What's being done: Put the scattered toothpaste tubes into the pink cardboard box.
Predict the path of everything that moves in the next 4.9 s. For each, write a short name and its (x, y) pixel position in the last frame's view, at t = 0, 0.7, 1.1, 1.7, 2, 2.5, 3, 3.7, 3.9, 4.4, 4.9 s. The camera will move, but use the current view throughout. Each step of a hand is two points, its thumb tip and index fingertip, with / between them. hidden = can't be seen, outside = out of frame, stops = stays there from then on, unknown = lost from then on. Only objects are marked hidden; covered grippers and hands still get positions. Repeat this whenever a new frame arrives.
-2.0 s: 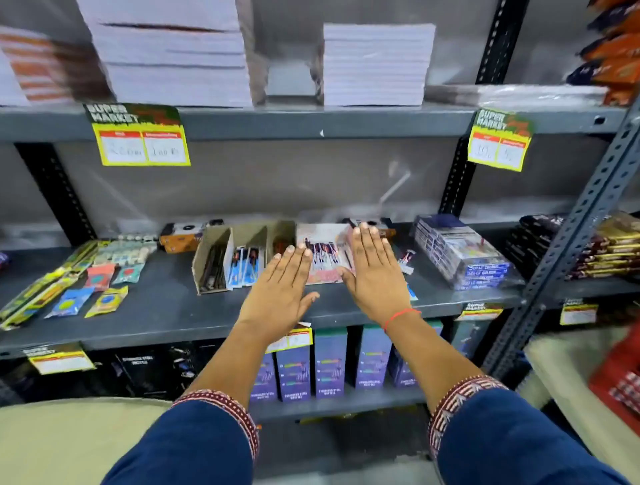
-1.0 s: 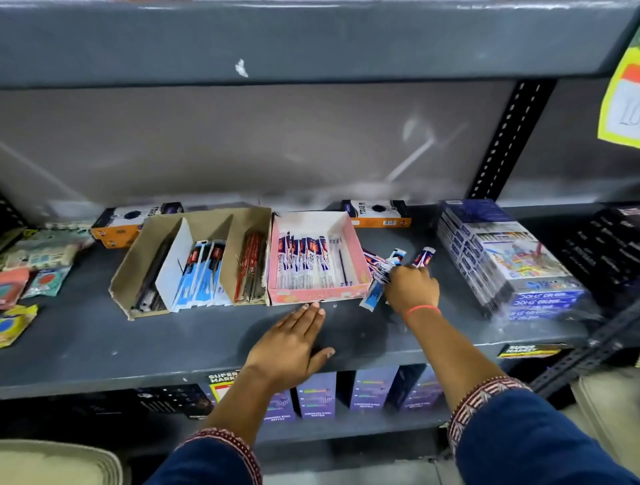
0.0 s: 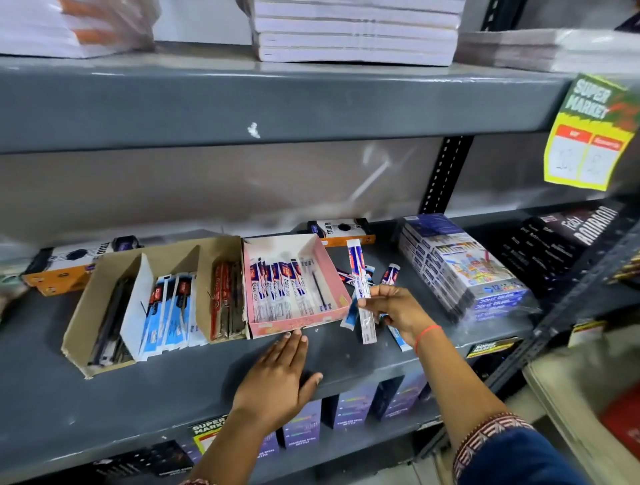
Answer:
white and purple slim packet: (361, 291) (260, 287) hidden hidden hidden hidden hidden hidden hidden hidden hidden
white and purple slim packet: (347, 279) (347, 279) (347, 279) (358, 277) (362, 273) (348, 273) (282, 285) hidden hidden hidden hidden
white and purple slim packet: (388, 279) (388, 279) (388, 279) (388, 279) (388, 279) (388, 279) (388, 279) (384, 289) (381, 291) (367, 264) (312, 259)
left hand: (319, 359)/(299, 347) (309, 354)/(296, 367) (315, 363)/(298, 363) (315, 380)/(307, 325) (316, 364)/(300, 369) (320, 360)/(303, 337) (313, 359)/(302, 369) (317, 377)/(307, 325) (314, 376)/(305, 322) (312, 379)/(305, 322) (319, 376)/(306, 323)
right hand: (357, 307)/(362, 301) (265, 291)/(260, 290) (303, 258)/(303, 258) (384, 287)/(381, 290) (369, 294)/(365, 296) (354, 286)/(348, 288) (288, 281)/(289, 282) (381, 299)/(398, 292) (381, 302)/(391, 295) (363, 282)/(375, 283) (314, 282)/(318, 277)

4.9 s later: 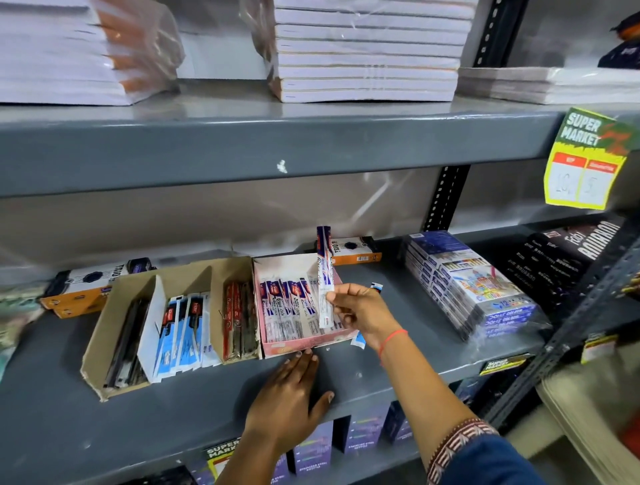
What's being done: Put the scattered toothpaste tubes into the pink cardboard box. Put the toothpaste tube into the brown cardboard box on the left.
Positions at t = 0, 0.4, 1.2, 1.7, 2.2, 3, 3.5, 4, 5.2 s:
white and purple slim packet: (325, 278) (296, 302) hidden hidden hidden hidden hidden hidden hidden
light blue slim packet: (386, 327) (386, 327) (392, 341) (378, 302) (318, 312) (157, 328) (180, 332) hidden hidden
left hand: (334, 396)/(318, 342) (306, 382)/(294, 383) (311, 401)/(298, 346) (310, 382)/(295, 384) (304, 396)/(292, 348) (159, 416)/(160, 413) (166, 429)/(160, 413) (244, 401)/(226, 374) (268, 401)/(248, 355)
right hand: (326, 301)/(330, 296) (313, 309)/(312, 307) (392, 334)/(398, 337) (374, 311)/(378, 306) (325, 310)/(332, 303) (178, 310)/(178, 315) (207, 300)/(192, 298) (371, 311)/(384, 309) (370, 331)/(372, 338)

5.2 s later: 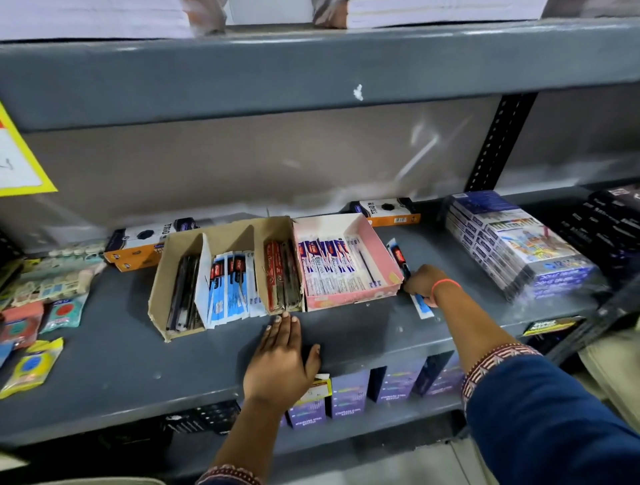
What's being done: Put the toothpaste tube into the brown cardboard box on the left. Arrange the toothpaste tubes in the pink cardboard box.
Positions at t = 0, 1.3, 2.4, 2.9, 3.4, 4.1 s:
light blue slim packet: (410, 279) (223, 289) (230, 284) (228, 285) (237, 279) hidden
left hand: (315, 345)/(292, 306) (203, 358)/(203, 362) (205, 363)/(203, 353) (203, 362)/(204, 353) (207, 369)/(203, 351) (282, 347)/(272, 352)
right hand: (410, 288)/(411, 294) (237, 292)/(226, 284) (246, 283)/(249, 269) (246, 277)/(248, 270) (237, 298)/(243, 273) (357, 262)/(357, 259)

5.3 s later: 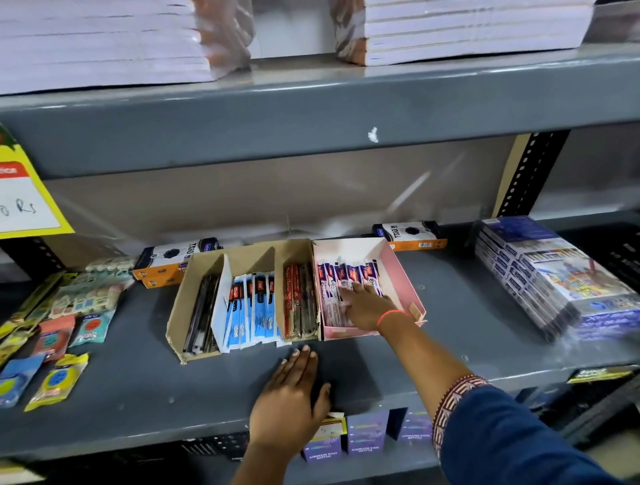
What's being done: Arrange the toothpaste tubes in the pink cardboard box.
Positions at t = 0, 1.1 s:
left hand: (325, 376)/(312, 372) (339, 385)/(312, 343)
right hand: (345, 308)/(338, 286) (379, 308)/(386, 275)

